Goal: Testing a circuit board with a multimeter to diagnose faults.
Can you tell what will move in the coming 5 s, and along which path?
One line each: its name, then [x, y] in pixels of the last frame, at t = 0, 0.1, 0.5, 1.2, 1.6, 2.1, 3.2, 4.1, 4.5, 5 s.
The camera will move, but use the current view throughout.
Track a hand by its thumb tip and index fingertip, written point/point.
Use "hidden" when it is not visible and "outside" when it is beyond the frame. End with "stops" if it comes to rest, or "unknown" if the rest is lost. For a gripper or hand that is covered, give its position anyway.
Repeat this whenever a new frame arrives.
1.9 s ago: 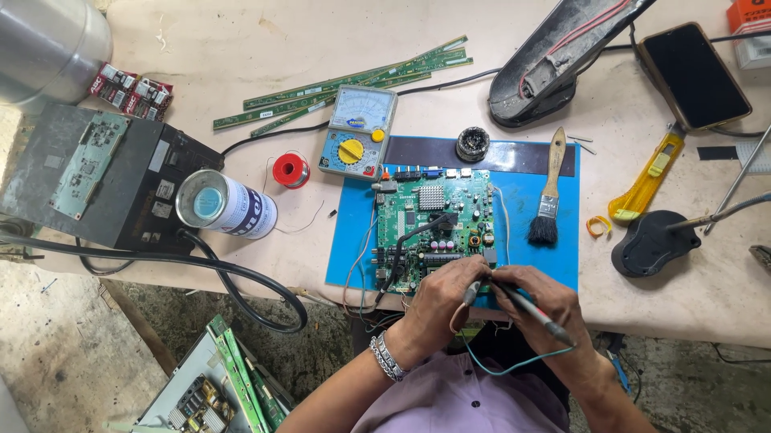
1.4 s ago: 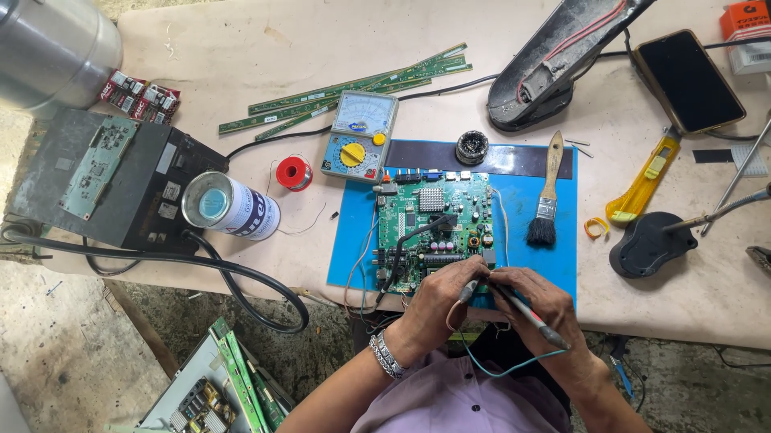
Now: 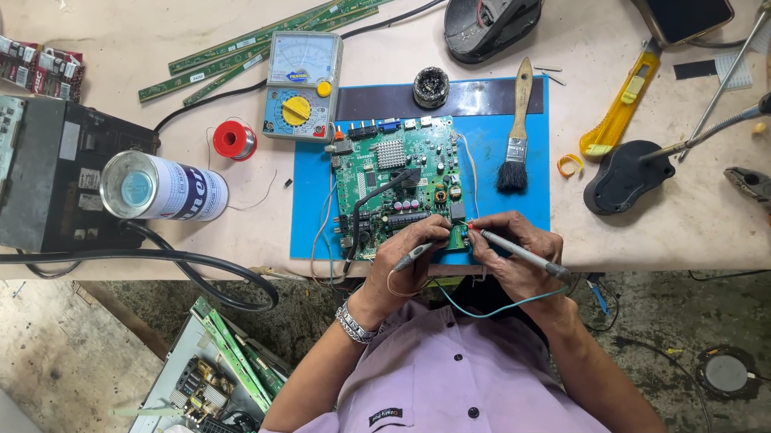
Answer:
green TV main circuit board: [399, 189] [399, 189] [399, 189] [399, 189] [399, 189] [401, 189] [401, 185] outside outside outside
grey multimeter probe with pink lead: [413, 255] [414, 255] [416, 257] [393, 268] [359, 274] [365, 276] [399, 281] [428, 148] [398, 2] [396, 17]
grey multimeter probe with red tip: [518, 250] [519, 251] [516, 251] [526, 247] [522, 251] [495, 252] [495, 261] [506, 147] [471, 33] [466, 52]
small wired circuit module: hidden hidden hidden hidden hidden hidden hidden [441, 296] [439, 213] [433, 226]
left hand: [445, 240]/[451, 236] [445, 240]/[453, 236] [439, 244]/[452, 237] [428, 246]/[437, 238] [384, 241]/[393, 233] [383, 242]/[396, 229] [424, 255]/[411, 203] [420, 86]/[341, 24] outside outside
right hand: [467, 233]/[473, 225] [466, 232]/[472, 223] [463, 234]/[466, 225] [473, 227]/[476, 217] [477, 227]/[482, 197] [449, 249]/[464, 195] [449, 255]/[458, 209] [463, 121]/[470, 68] outside outside

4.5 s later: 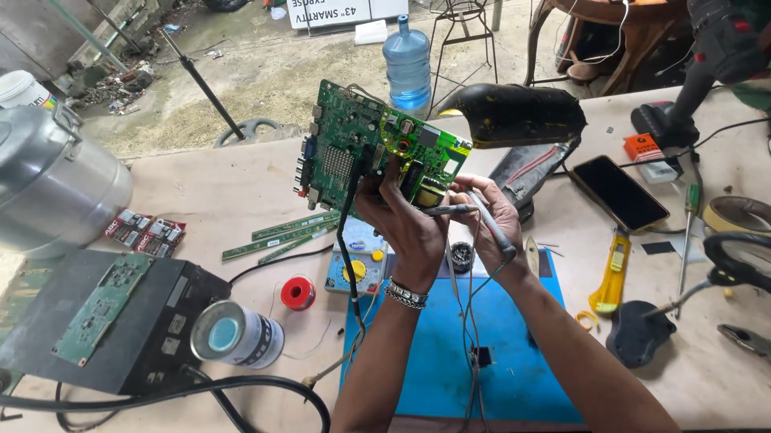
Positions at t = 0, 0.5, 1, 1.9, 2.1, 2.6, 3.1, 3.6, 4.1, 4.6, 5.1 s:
green TV main circuit board: [379, 154] [383, 172] [391, 170] [393, 178] [386, 185] [380, 187] [370, 184] [401, 183] [411, 181] [406, 181] [384, 170]
grey multimeter probe with pink lead: [448, 210] [446, 218] [475, 231] [474, 237] [465, 238] [461, 241] [430, 251] [359, 240] [338, 234] [341, 238] [403, 257]
grey multimeter probe with red tip: [492, 225] [488, 235] [513, 256] [522, 268] [524, 265] [522, 291] [521, 295] [527, 301] [524, 301] stops
small wired circuit module: [482, 357] [468, 377] stops
left hand: [452, 185]/[393, 159] [452, 195]/[394, 176] [483, 209]/[401, 183] [470, 209]/[406, 186] [451, 214]/[397, 194] [447, 217]/[392, 197] [432, 226]/[371, 189] [399, 208]/[386, 178] [380, 214]/[384, 212] [382, 217]/[388, 216] [415, 221]/[382, 182]
right hand: [458, 195]/[458, 175] [451, 202]/[451, 190] [471, 217]/[473, 195] [482, 226]/[479, 209] [493, 232]/[485, 221] [497, 260]/[489, 251] [495, 264]/[488, 257] [501, 273]/[493, 261] [498, 274]/[492, 263] stops

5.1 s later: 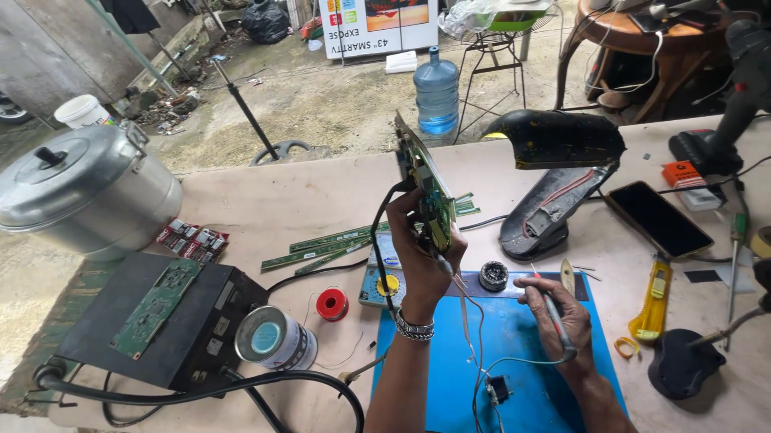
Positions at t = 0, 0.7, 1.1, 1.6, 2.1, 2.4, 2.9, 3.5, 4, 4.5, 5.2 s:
green TV main circuit board: [426, 183] [422, 185] [434, 187] [433, 188] [414, 189] [419, 184] [422, 195] [419, 182] [426, 186] [460, 302] [452, 304]
grey multimeter probe with pink lead: [443, 265] [477, 255] [496, 264] [494, 264] [441, 268] [420, 265] [407, 265] [475, 260] [483, 260] [499, 392] [487, 374]
grey multimeter probe with red tip: [554, 316] [552, 319] [550, 319] [547, 317] [551, 321] [552, 319] [551, 323] [546, 320] [551, 319] [595, 385] outside
left hand: [455, 231]/[427, 193] [468, 241]/[434, 196] [488, 233]/[451, 206] [490, 240]/[449, 204] [446, 237]/[416, 202] [441, 232]/[417, 212] [435, 234]/[390, 203] [474, 235]/[430, 199] [480, 238]/[443, 200] [462, 369]/[486, 317] [455, 361]/[474, 315]
right hand: [529, 292]/[521, 281] [525, 293]/[518, 280] [524, 289]/[515, 280] [523, 289]/[514, 282] [524, 296]/[518, 284] [526, 297]/[519, 284] [525, 299]/[518, 284] [519, 297]/[512, 285] [523, 290]/[517, 281] [566, 344]/[558, 334] outside/[524, 410]

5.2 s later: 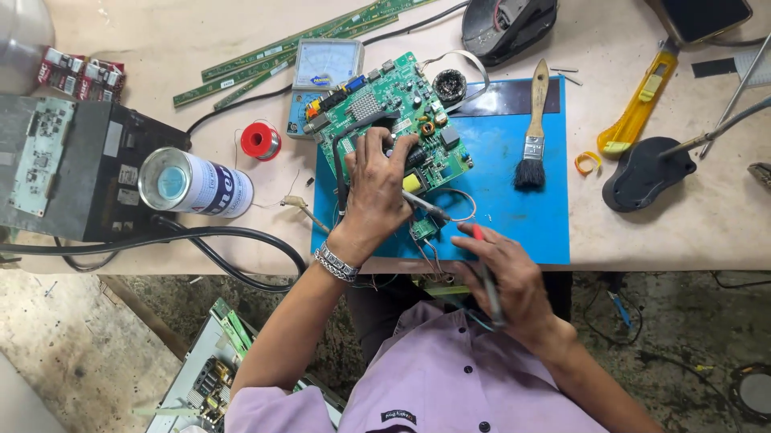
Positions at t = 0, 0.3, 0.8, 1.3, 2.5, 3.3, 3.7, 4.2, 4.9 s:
green TV main circuit board: [388, 132] [384, 133] [388, 156] [382, 160] [369, 159] [372, 150] [368, 145] [371, 141] [376, 138]
grey multimeter probe with pink lead: [425, 206] [424, 204] [425, 227] [425, 226] [364, 267] [367, 221] [377, 213] [372, 213] [383, 213]
grey multimeter probe with red tip: [488, 277] [450, 263] [457, 307] [458, 314] [533, 249] [477, 219] [480, 205] [487, 211] [490, 213]
small wired circuit module: [423, 227] [415, 239] [419, 282] [426, 290] hidden hidden hidden hidden hidden
left hand: [394, 195]/[413, 143] [390, 190]/[412, 140] [388, 206]/[416, 157] [407, 225]/[415, 175] [382, 248]/[389, 234] [401, 206]/[398, 201] [407, 196]/[405, 193] [407, 199]/[403, 197] [415, 198]/[411, 196]
right hand: [454, 263]/[452, 240] [424, 253]/[422, 224] [442, 286]/[433, 277] [441, 298]/[437, 293] [507, 211]/[487, 196] [448, 200]/[446, 185] [454, 186]/[451, 172] [460, 192]/[459, 178] [463, 190]/[461, 178]

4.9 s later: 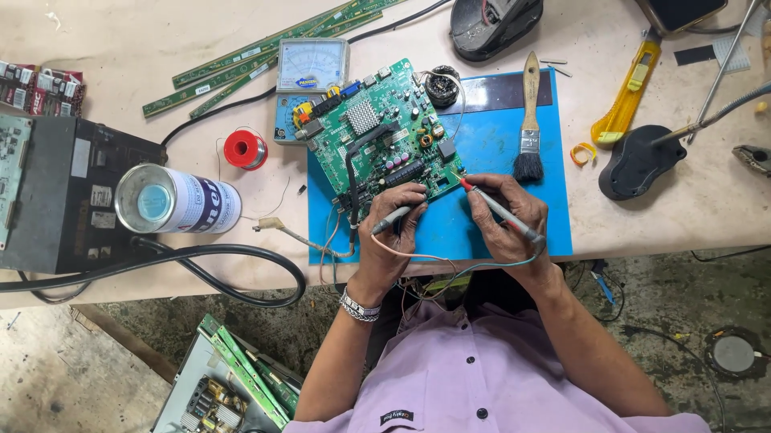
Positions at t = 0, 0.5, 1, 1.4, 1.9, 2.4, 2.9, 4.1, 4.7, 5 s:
green TV main circuit board: [379, 141] [379, 139] [379, 139] [377, 140] [374, 143] [372, 147] [382, 151] [386, 160] stops
grey multimeter probe with pink lead: [392, 219] [393, 217] [396, 217] [394, 218] [394, 218] [392, 217] [390, 232] [390, 237] stops
grey multimeter probe with red tip: [501, 212] [499, 212] [502, 211] [500, 183] [496, 184] [496, 186] [502, 200] [509, 208] stops
left hand: [424, 201]/[420, 199] [428, 201]/[427, 197] [431, 201]/[428, 199] [429, 200]/[426, 198] [425, 202]/[423, 201] [424, 201]/[422, 202] [427, 216]/[425, 216] [427, 222]/[425, 222] stops
right hand: [472, 189]/[469, 177] [472, 190]/[466, 180] [475, 189]/[471, 177] [463, 164]/[460, 157] [458, 166]/[453, 160] [459, 170]/[454, 164] [464, 182]/[459, 178] [469, 191]/[464, 187] stops

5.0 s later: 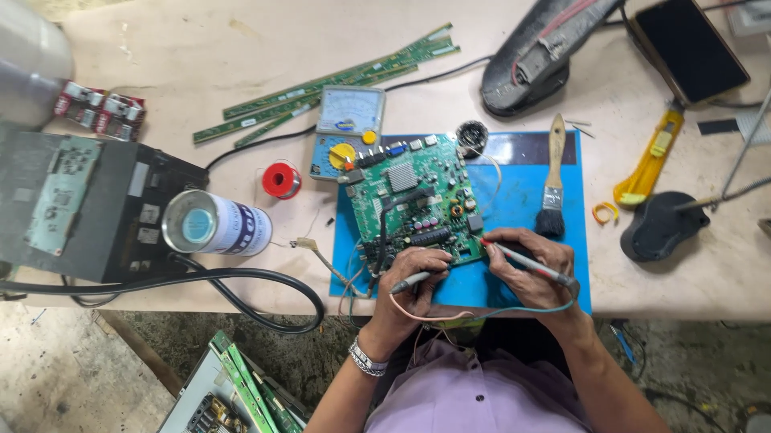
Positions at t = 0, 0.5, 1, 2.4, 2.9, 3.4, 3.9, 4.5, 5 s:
green TV main circuit board: [412, 202] [412, 202] [412, 202] [412, 202] [412, 202] [412, 202] [412, 202] [407, 211] [399, 219]
grey multimeter probe with pink lead: [412, 280] [411, 282] [411, 281] [408, 264] [420, 260] [421, 260] [421, 264] [422, 266] [302, 265]
grey multimeter probe with red tip: [529, 263] [526, 266] [527, 266] [530, 262] [529, 261] [529, 264] [528, 266] [529, 269] [522, 278]
left hand: [450, 270]/[447, 269] [448, 272]/[446, 272] [448, 271]/[446, 271] [446, 253]/[443, 251] [458, 253]/[455, 251] [455, 255]/[454, 254] [454, 256]/[453, 256] [450, 260]/[448, 260] [315, 242]/[343, 235]

